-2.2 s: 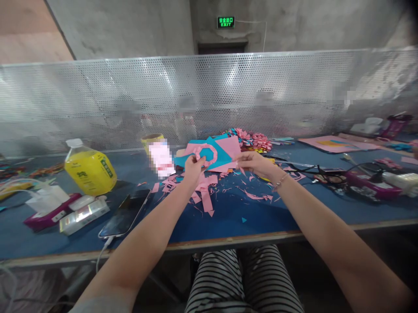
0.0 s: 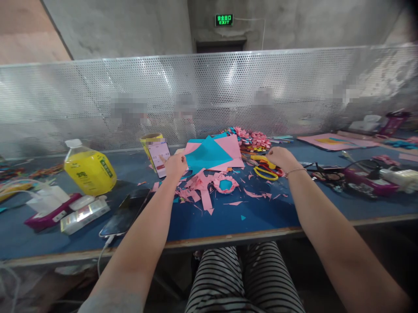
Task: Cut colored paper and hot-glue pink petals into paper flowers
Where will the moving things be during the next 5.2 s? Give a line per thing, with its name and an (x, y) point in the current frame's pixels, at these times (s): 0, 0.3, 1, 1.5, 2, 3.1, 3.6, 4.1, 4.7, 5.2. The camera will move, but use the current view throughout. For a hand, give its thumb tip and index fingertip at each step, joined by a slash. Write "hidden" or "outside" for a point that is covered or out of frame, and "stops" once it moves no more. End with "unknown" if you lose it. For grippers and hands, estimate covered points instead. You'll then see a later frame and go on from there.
yellow hot glue gun: (261, 159) (264, 157) (258, 144) (238, 152) (236, 153) (237, 152) (250, 153) (252, 158) (260, 161) (260, 161)
small pink paper petal strip: hidden hidden (209, 159) (213, 160) (213, 163) (214, 163) (214, 163) (215, 162) (221, 164) (222, 164)
left hand: (184, 159)/(185, 161) (187, 158)/(189, 160) (207, 159)/(205, 159) (211, 161)/(210, 161) (213, 163)/(211, 163) (215, 163)/(213, 164) (213, 163)/(209, 164) (216, 162)/(213, 164) (223, 165)/(219, 165) (224, 166)/(219, 165)
right hand: (268, 156)/(269, 159) (262, 159)/(271, 159) (260, 157)/(256, 152) (238, 160)/(242, 154) (239, 161)/(242, 156) (241, 160)/(244, 155) (249, 161)/(249, 157) (247, 158)/(246, 155) (227, 166)/(226, 167) (230, 166)/(230, 168)

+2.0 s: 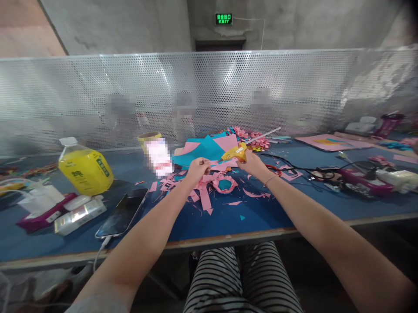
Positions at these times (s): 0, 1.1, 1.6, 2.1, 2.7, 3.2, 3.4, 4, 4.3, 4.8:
yellow hot glue gun: (236, 153) (236, 152) (249, 153) (252, 158) (260, 161) stops
small pink paper petal strip: (212, 163) (213, 163) (213, 163) (215, 162) (220, 164) stops
left hand: (212, 163)/(210, 163) (214, 163)/(212, 163) (213, 163)/(208, 163) (215, 162)/(212, 164) (223, 165)/(218, 165) stops
right hand: (238, 161)/(241, 156) (240, 160)/(243, 155) (248, 161)/(248, 157) (247, 158)/(245, 155) (227, 166)/(226, 166) (229, 166)/(229, 168) (229, 166)/(229, 167) (228, 168)/(227, 172) (229, 169)/(224, 166) (228, 169)/(227, 172)

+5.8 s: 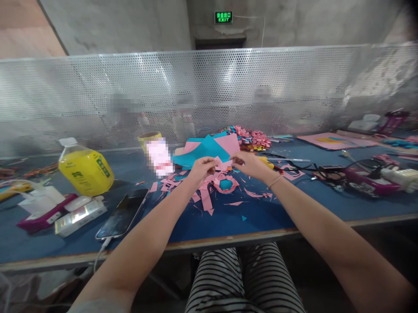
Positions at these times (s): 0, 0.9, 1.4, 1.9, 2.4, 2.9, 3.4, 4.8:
right hand: (235, 165)/(229, 162) (226, 166)/(226, 167) (225, 164)/(227, 164) (225, 162)/(228, 163) (225, 161)/(229, 163) (224, 160)/(228, 161) (224, 159)/(229, 162) (253, 161)/(259, 160)

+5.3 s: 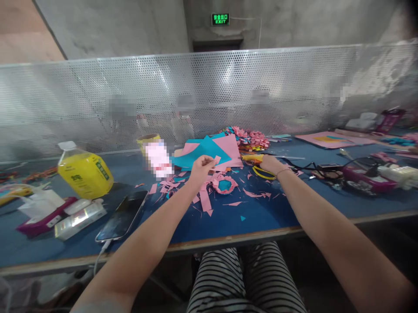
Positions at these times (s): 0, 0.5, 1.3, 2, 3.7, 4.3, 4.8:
yellow hot glue gun: (255, 159) (249, 156) (237, 149) (238, 148) hidden (271, 161) (271, 161)
small pink paper petal strip: (216, 160) (215, 162) (216, 162) (215, 162) (215, 161) (220, 161) (225, 159)

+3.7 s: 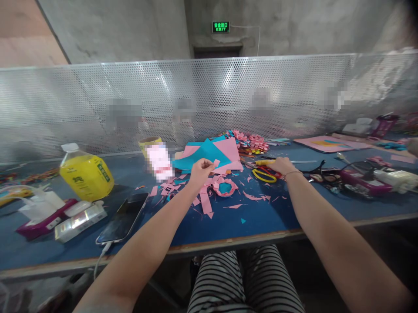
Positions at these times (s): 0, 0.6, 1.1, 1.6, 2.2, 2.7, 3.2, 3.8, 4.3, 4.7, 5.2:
pink and teal paper flower: (225, 188) (225, 188) (225, 188) (225, 187) (223, 170) (221, 167) stops
small pink paper petal strip: (216, 163) (220, 164) (226, 162) (236, 158) (232, 162) (230, 165) hidden hidden hidden hidden hidden
left hand: (218, 165)/(213, 166) (222, 166)/(217, 167) (222, 168)/(218, 168) (220, 185)/(219, 184) (219, 169)/(214, 166) (216, 165)/(213, 163) (216, 166)/(212, 163) (216, 166)/(210, 164) (215, 166)/(209, 165) (219, 168)/(209, 168) (209, 171)/(214, 171)

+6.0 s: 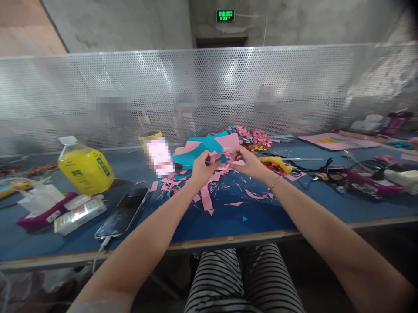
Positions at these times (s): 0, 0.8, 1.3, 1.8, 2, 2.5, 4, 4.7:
pink and teal paper flower: (223, 159) (222, 161) (223, 161) (223, 162) (224, 162) (232, 160) (238, 185) (238, 185)
left hand: (217, 163)/(212, 163) (223, 164)/(213, 163) (220, 162)/(214, 160) (221, 163)/(214, 161) (220, 164)/(214, 161) (213, 160)/(211, 162) (211, 169)/(216, 170) (220, 170)/(221, 168)
right hand: (231, 166)/(232, 159) (232, 157)/(233, 159) (232, 157)/(232, 160) (233, 155)/(234, 161) (230, 161)/(234, 164) (238, 162)/(242, 162) (244, 163)/(238, 165) (230, 168)/(230, 171)

